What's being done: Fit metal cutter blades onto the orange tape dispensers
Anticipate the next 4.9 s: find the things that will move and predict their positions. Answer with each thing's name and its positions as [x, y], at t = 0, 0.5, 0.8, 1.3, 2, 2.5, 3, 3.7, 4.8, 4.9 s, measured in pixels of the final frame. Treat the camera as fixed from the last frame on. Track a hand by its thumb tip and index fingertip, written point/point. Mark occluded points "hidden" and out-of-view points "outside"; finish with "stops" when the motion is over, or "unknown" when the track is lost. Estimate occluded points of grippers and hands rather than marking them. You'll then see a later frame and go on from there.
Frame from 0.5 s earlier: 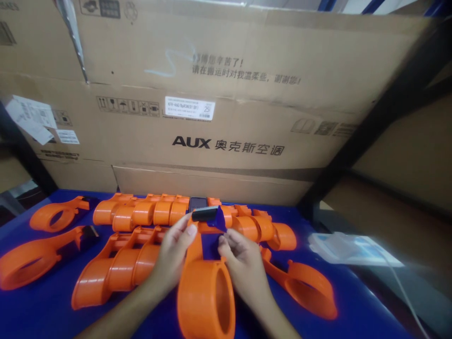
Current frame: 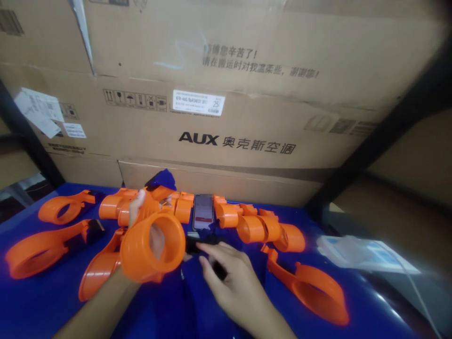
orange tape dispenser: [199, 276] [186, 264] [213, 287] [209, 290] [211, 289] [205, 292] [208, 295] [199, 289] [186, 283] [186, 283]
metal cutter blade: hidden hidden hidden hidden hidden hidden hidden [201, 223] [192, 214] [192, 214]
right hand: [204, 255]/[195, 244] [212, 246]/[207, 235] [226, 241]/[228, 216] [225, 250]/[220, 232] [225, 247]/[219, 226] [224, 249]/[220, 232] [231, 252]/[225, 241] [246, 234]/[242, 235] [214, 238]/[208, 233] [211, 239]/[203, 234]

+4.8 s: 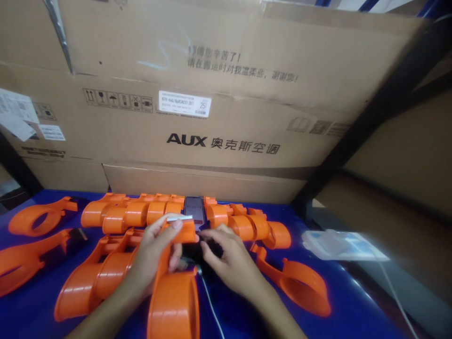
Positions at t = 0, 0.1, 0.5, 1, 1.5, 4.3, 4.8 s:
orange tape dispenser: [173, 290] [173, 290] [176, 290] [176, 287] [193, 296] hidden hidden
metal cutter blade: [179, 218] [180, 218] [182, 219] [177, 215] [200, 232] hidden hidden
left hand: [182, 218]/[184, 234] [183, 219]/[185, 233] [186, 219]/[187, 227] [181, 215]/[185, 228] [199, 235]/[197, 229] unknown
right hand: [204, 241]/[197, 236] [201, 241]/[193, 237] [219, 226]/[210, 221] [210, 234]/[200, 220] [211, 235]/[207, 229] [210, 233]/[200, 231] [205, 232]/[191, 230]

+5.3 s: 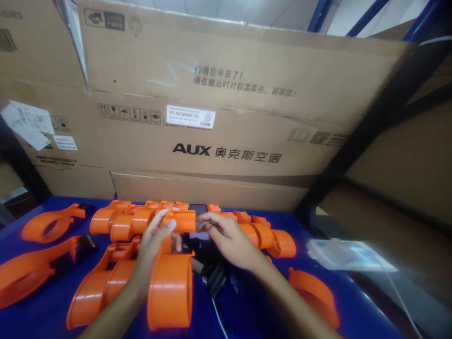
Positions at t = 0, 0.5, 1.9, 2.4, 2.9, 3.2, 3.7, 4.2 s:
orange tape dispenser: [170, 278] [198, 240] [149, 275] stops
orange tape dispenser: [30, 273] [30, 273] hidden hidden [153, 270] [225, 252] [211, 281] [213, 287]
left hand: [176, 217]/[176, 208] [191, 262]/[179, 205] unknown
right hand: [207, 224]/[195, 225] [205, 243]/[205, 213] [233, 221]/[224, 210] [229, 225]/[221, 213] [220, 232]/[212, 220] [234, 219]/[225, 219] [217, 233]/[215, 239] [220, 237]/[216, 248]

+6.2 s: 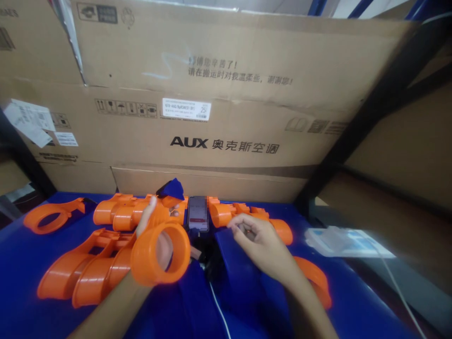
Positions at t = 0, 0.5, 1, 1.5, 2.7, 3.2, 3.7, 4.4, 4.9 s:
orange tape dispenser: hidden hidden [188, 272] [202, 278] [196, 274] [199, 273] [200, 272] [205, 273] [207, 276]
right hand: [232, 225]/[230, 233] [230, 261]/[231, 266] [225, 232]/[219, 230] [217, 232]/[215, 212] [251, 330]/[244, 297] [222, 232]/[224, 241] [209, 224]/[209, 209] [216, 231]/[205, 209] [219, 232]/[208, 211]

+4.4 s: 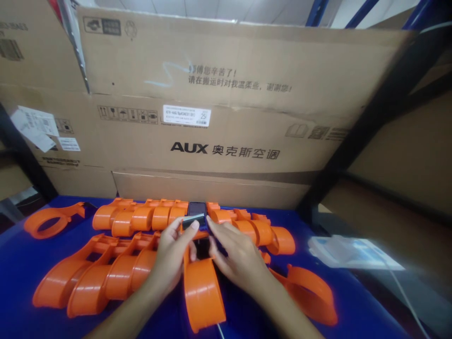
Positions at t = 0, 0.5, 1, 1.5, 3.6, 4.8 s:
orange tape dispenser: [203, 284] [205, 287] [202, 287] [202, 291] [171, 274] [201, 296]
metal cutter blade: hidden hidden hidden [200, 223] [187, 209] [211, 227]
left hand: [199, 221]/[197, 224] [204, 225]/[200, 225] [203, 225]/[198, 226] [202, 226]/[201, 232] [174, 211]/[184, 238] [204, 236]/[204, 227]
right hand: [214, 239]/[203, 216] [218, 240]/[206, 219] [215, 239]/[206, 220] [215, 241]/[210, 232] [216, 252]/[209, 248] [218, 231]/[218, 231]

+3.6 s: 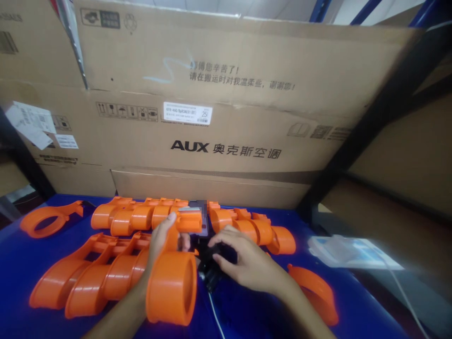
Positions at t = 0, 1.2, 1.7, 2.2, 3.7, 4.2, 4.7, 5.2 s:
orange tape dispenser: [172, 275] [201, 296] hidden hidden [306, 241] stops
orange tape dispenser: [47, 221] [47, 221] [47, 221] [47, 221] [47, 221] [100, 229] [156, 238] [218, 248]
metal cutter blade: [188, 209] [212, 228] [215, 228] hidden hidden hidden hidden hidden
left hand: [175, 211]/[185, 238] [205, 237]/[204, 227] unknown
right hand: [217, 253]/[210, 248] [219, 231]/[219, 232] [220, 228]/[217, 231] [217, 235]/[207, 227] [306, 210]/[308, 212] [301, 208]/[291, 208] [244, 227]/[236, 216] [234, 220]/[225, 214]

